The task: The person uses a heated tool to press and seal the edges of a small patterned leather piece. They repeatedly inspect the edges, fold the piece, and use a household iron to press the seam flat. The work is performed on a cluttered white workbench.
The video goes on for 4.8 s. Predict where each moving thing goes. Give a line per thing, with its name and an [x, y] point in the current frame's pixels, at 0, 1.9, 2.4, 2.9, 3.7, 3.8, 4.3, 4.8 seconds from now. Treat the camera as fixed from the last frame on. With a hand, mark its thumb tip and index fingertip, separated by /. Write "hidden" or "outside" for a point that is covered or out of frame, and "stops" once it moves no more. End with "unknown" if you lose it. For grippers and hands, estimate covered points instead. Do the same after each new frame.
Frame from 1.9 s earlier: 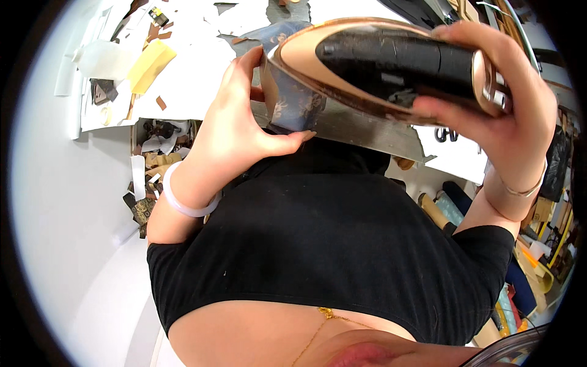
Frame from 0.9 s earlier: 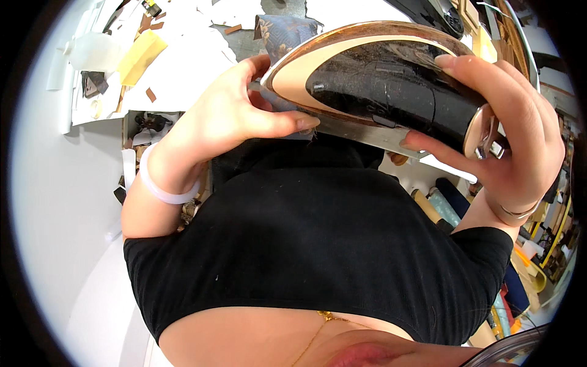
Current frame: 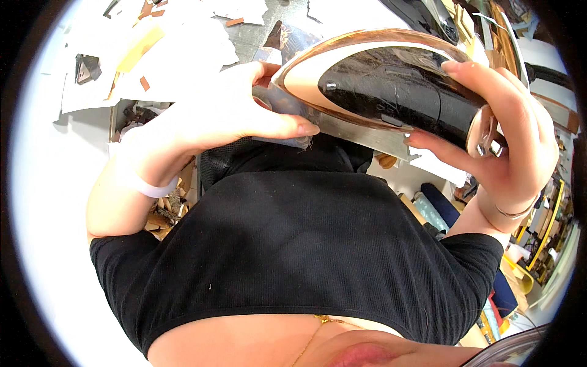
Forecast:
black and copper clothes iron: [385, 84] [386, 75] [391, 73] [418, 63] outside outside outside [448, 1]
blue floral patterned leather piece: [280, 92] [272, 25] [271, 21] [292, 33] [253, 27] [257, 28] [302, 28] [282, 43]
left hand: [305, 133]/[288, 80] [292, 98]/[281, 17] [291, 91]/[276, 12] [319, 93]/[292, 31] [262, 66]/[263, 27] [266, 65]/[267, 28] [316, 57]/[305, 29] [294, 77]/[291, 40]
right hand: [437, 138]/[454, 62] [430, 133]/[465, 69] [436, 131]/[468, 68] [452, 99]/[481, 53] outside outside outside outside

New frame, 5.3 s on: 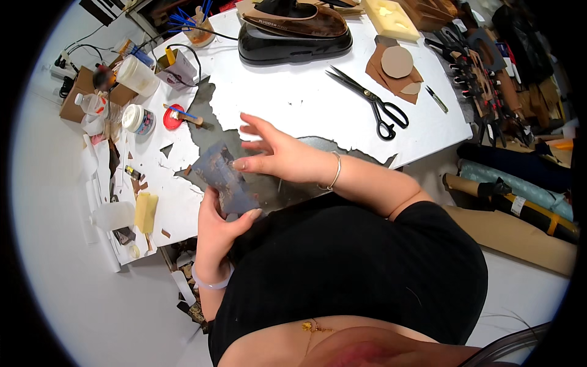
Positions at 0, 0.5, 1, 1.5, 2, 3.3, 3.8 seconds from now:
blue floral patterned leather piece: [226, 180] [245, 193] [237, 212] [215, 215] [218, 221] [223, 210] [225, 220]
left hand: [256, 212]/[234, 177] [273, 226]/[249, 188] [263, 240]/[248, 205] [218, 215]/[224, 197] [197, 218]/[214, 195] [249, 280]/[234, 237] [212, 252]/[185, 223]
right hand: [238, 168]/[242, 116] [240, 191]/[236, 160] [222, 206]/[221, 176] [244, 235]/[223, 205] [244, 234]/[238, 211] [253, 206]/[239, 197] [246, 213]/[236, 206]

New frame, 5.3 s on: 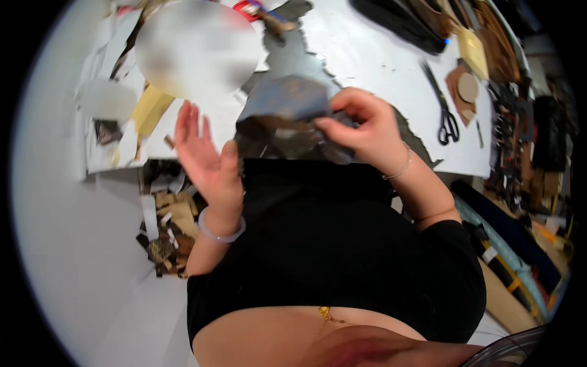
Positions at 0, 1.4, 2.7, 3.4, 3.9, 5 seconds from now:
blue floral patterned leather piece: [289, 106] [261, 163] [254, 118] [289, 114] [321, 96] [300, 135]
left hand: [236, 140]/[190, 106] [221, 132]/[236, 119] [252, 115]/[261, 102] [267, 119]/[287, 104] [255, 142]/[238, 129] [260, 126]/[292, 111]
right hand: [319, 127]/[323, 115] [334, 199]/[340, 192] [293, 145]/[308, 152] [305, 155]/[296, 73] [327, 111]/[320, 49] [306, 173]/[309, 113]

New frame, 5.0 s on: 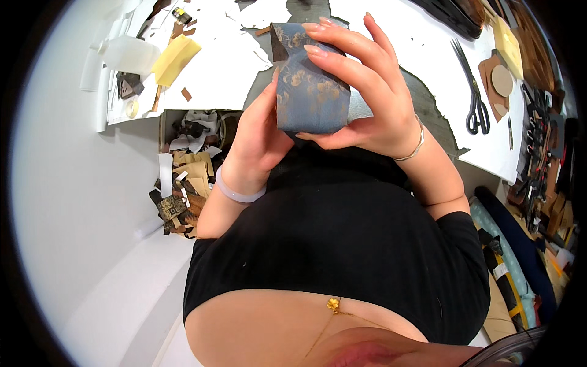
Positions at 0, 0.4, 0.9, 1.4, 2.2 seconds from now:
blue floral patterned leather piece: [310, 84] [307, 83] [304, 92] [279, 77] [280, 89]
left hand: [269, 72]/[309, 67] [286, 128]/[298, 66] [303, 85]/[324, 80] [264, 55]/[290, 52] [240, 54]/[279, 51]
right hand: [313, 125]/[313, 50] [322, 129]/[305, 48] [332, 131]/[302, 69] [313, 116]/[321, 74] [322, 111]/[321, 106]

